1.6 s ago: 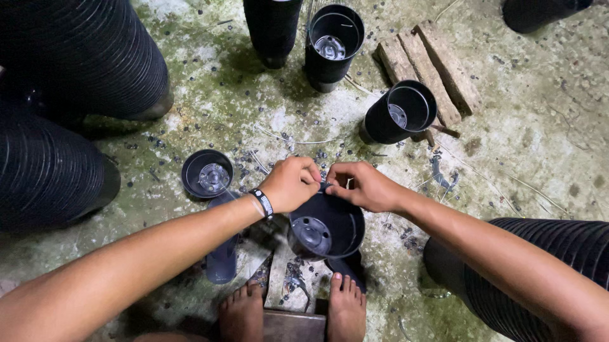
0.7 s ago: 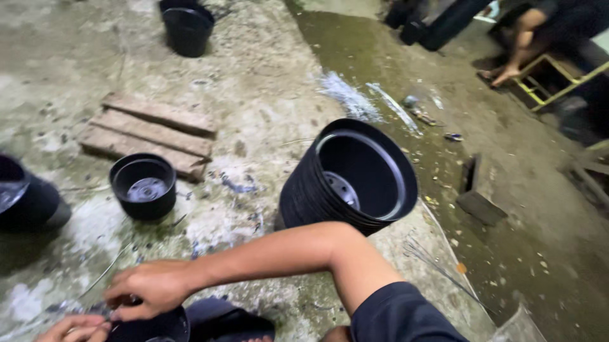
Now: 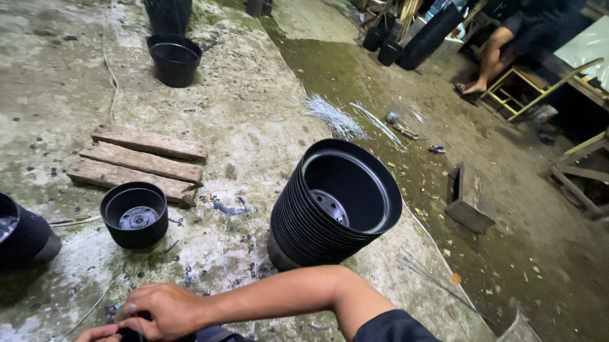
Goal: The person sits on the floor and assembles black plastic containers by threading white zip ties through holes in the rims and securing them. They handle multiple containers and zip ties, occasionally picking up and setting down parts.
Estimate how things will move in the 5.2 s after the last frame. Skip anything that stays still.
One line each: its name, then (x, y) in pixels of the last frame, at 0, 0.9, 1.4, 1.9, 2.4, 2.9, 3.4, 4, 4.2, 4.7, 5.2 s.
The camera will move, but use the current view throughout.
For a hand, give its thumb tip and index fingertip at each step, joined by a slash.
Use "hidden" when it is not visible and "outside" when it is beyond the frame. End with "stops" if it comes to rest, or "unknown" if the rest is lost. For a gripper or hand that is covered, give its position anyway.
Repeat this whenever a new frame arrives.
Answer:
small black plastic pot: (143, 332) (146, 305) (149, 288) (136, 302) (121, 321) (116, 318) (81, 332) (78, 331) (80, 331) (86, 330) (87, 331)
thin white wire hanger: (98, 302) (91, 306) (157, 301) (226, 296) (217, 271) (173, 259) (134, 249) (139, 227) (136, 229) (130, 229) (131, 227)
right hand: (129, 327)/(128, 321) (127, 325)/(130, 318) (104, 324)/(104, 313) (86, 338)/(74, 329) (106, 309)/(108, 303) (129, 300)/(126, 300) (168, 235)/(149, 274) (172, 286)/(167, 289) (170, 291)/(166, 289) (163, 300)/(165, 298) (169, 297)/(173, 300)

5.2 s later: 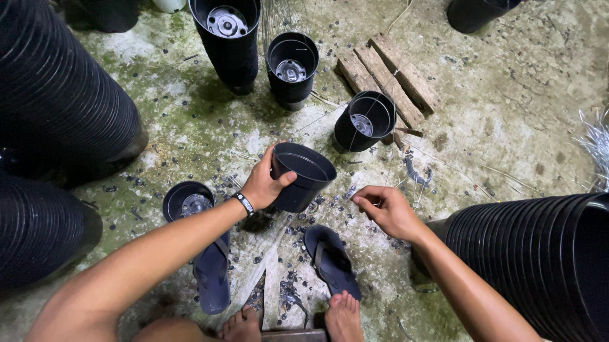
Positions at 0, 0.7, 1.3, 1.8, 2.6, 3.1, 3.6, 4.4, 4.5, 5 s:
small black plastic pot: (302, 177) (318, 198) (314, 193) (311, 192) (318, 195) (317, 190) stops
thin white wire hanger: (371, 128) (361, 126) (353, 121) (352, 117) (349, 113) (347, 112) (348, 113) (350, 113) (352, 113) (359, 115)
left hand: (296, 174)/(284, 142) (319, 202)/(301, 160) (311, 189)/(293, 159) (303, 182)/(286, 158) (310, 181)/(295, 161) (310, 188)/(291, 154) (313, 190)/(290, 153) (309, 192)/(287, 151) (309, 191)/(287, 151) (312, 196)/(290, 150)
right hand: (356, 201)/(354, 205) (342, 197)/(340, 200) (347, 207)/(345, 193) (355, 206)/(353, 197) (355, 195)/(351, 194) (355, 195)/(350, 197) (354, 197)/(350, 197) (350, 200)/(345, 183) (348, 200)/(343, 183) (345, 205)/(344, 192)

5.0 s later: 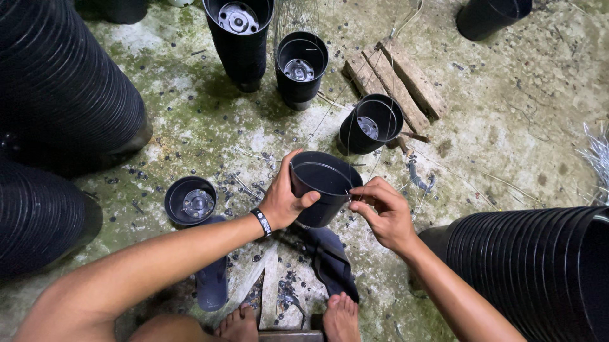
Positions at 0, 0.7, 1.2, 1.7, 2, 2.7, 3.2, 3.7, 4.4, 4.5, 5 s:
small black plastic pot: (324, 188) (324, 190) (324, 191) (324, 193) (323, 193) (329, 205) (349, 230) (332, 202) (324, 194) (324, 194) (328, 177)
thin white wire hanger: (371, 116) (376, 116) (377, 116) (379, 120) (378, 118) (407, 142) (427, 203) (421, 131) (367, 106) (367, 106) (343, 119)
left hand: (320, 196)/(299, 149) (321, 202)/(299, 151) (320, 202)/(300, 150) (321, 204)/(301, 152) (319, 204)/(301, 152) (319, 221)/(314, 164) (334, 256)/(338, 185) (324, 220)/(313, 160) (312, 203)/(298, 152) (312, 202)/(299, 152) (328, 204)/(322, 181)
right hand: (352, 206)/(351, 193) (350, 206)/(353, 201) (353, 210)/(352, 202) (353, 210)/(353, 204) (366, 201)/(363, 192) (364, 206)/(359, 208) (343, 206)/(338, 204) (355, 199)/(350, 187) (362, 210)/(358, 191) (357, 210)/(358, 193) (347, 199)/(353, 188)

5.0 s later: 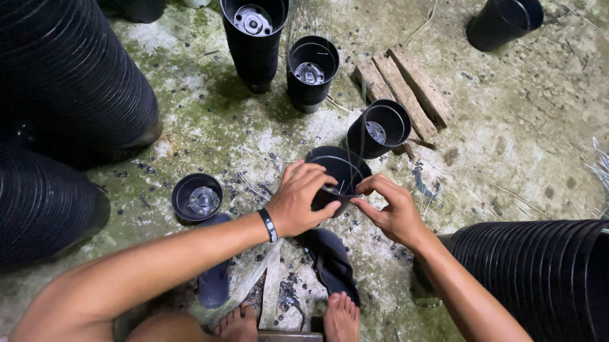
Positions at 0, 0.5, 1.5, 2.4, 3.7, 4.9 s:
small black plastic pot: (336, 181) (334, 196) (323, 205) (319, 201) (311, 214) (321, 214)
thin white wire hanger: (354, 123) (320, 115) (319, 113) (315, 113) (313, 109) (344, 123)
left hand: (335, 207)/(331, 184) (335, 198)/(332, 194) (335, 204)/(330, 200) (332, 201)/(328, 198) (324, 181)/(321, 183) (325, 207)/(319, 197)
right hand: (354, 203)/(360, 193) (353, 197)/(354, 192) (341, 187)/(344, 181) (337, 195)/(339, 190) (334, 204)/(332, 191) (341, 201)/(341, 199)

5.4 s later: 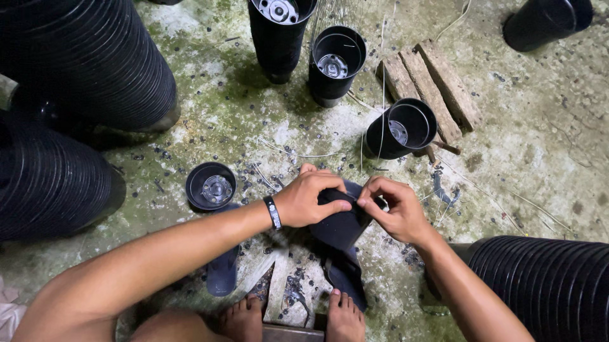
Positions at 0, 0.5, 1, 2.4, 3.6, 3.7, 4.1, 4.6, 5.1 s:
small black plastic pot: (341, 213) (332, 172) (329, 166) (335, 197) (328, 215) (324, 216) (309, 219) (301, 227) (331, 198)
thin white wire hanger: (376, 119) (416, 99) (475, 118) (318, 148) (300, 144) (296, 145) (276, 143) (294, 142) (318, 127)
left hand: (347, 209)/(341, 198) (345, 206)/(341, 199) (337, 198)/(339, 202) (322, 170)/(322, 155) (293, 100)/(299, 102) (289, 97)/(292, 105) (260, 83)/(271, 97) (290, 92)/(297, 106) (308, 145)/(303, 132)
right hand: (360, 202)/(365, 202) (358, 195)/(357, 196) (355, 190)/(374, 161) (349, 227)/(346, 221) (333, 241)/(313, 226) (330, 245)/(311, 227) (319, 250)/(315, 242) (308, 260)/(295, 254) (335, 231)/(328, 218)

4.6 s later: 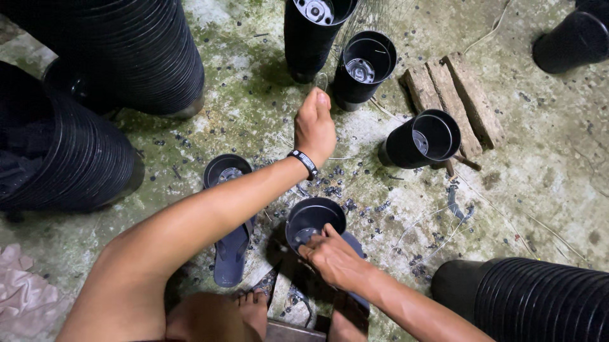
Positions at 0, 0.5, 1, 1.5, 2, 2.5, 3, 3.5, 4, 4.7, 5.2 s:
small black plastic pot: (315, 227) (347, 201) (359, 190) (351, 195) (346, 198) (336, 201) (324, 217) stops
thin white wire hanger: (319, 143) (341, 129) (353, 111) (336, 113) (330, 113) (330, 136) (326, 191) (331, 193) (327, 201) (322, 207) (322, 205)
left hand: (320, 93)/(325, 107) (332, 147)/(327, 133) (327, 192)/(327, 189) (359, 200)/(359, 201) (346, 168)/(350, 171) (340, 173)/(333, 157) (329, 204)/(337, 207) (331, 192)/(337, 199) (329, 198)/(331, 204) (322, 206)/(322, 210) (321, 214)/(322, 212)
right hand: (318, 261)/(306, 253) (347, 234)/(342, 221) (354, 221)/(347, 210) (346, 230)/(333, 212) (342, 234)/(337, 226) (336, 234)/(328, 223) (333, 235)/(327, 225) (324, 228)/(324, 228) (325, 221)/(324, 214) (319, 230)/(323, 222) (320, 225)/(319, 221)

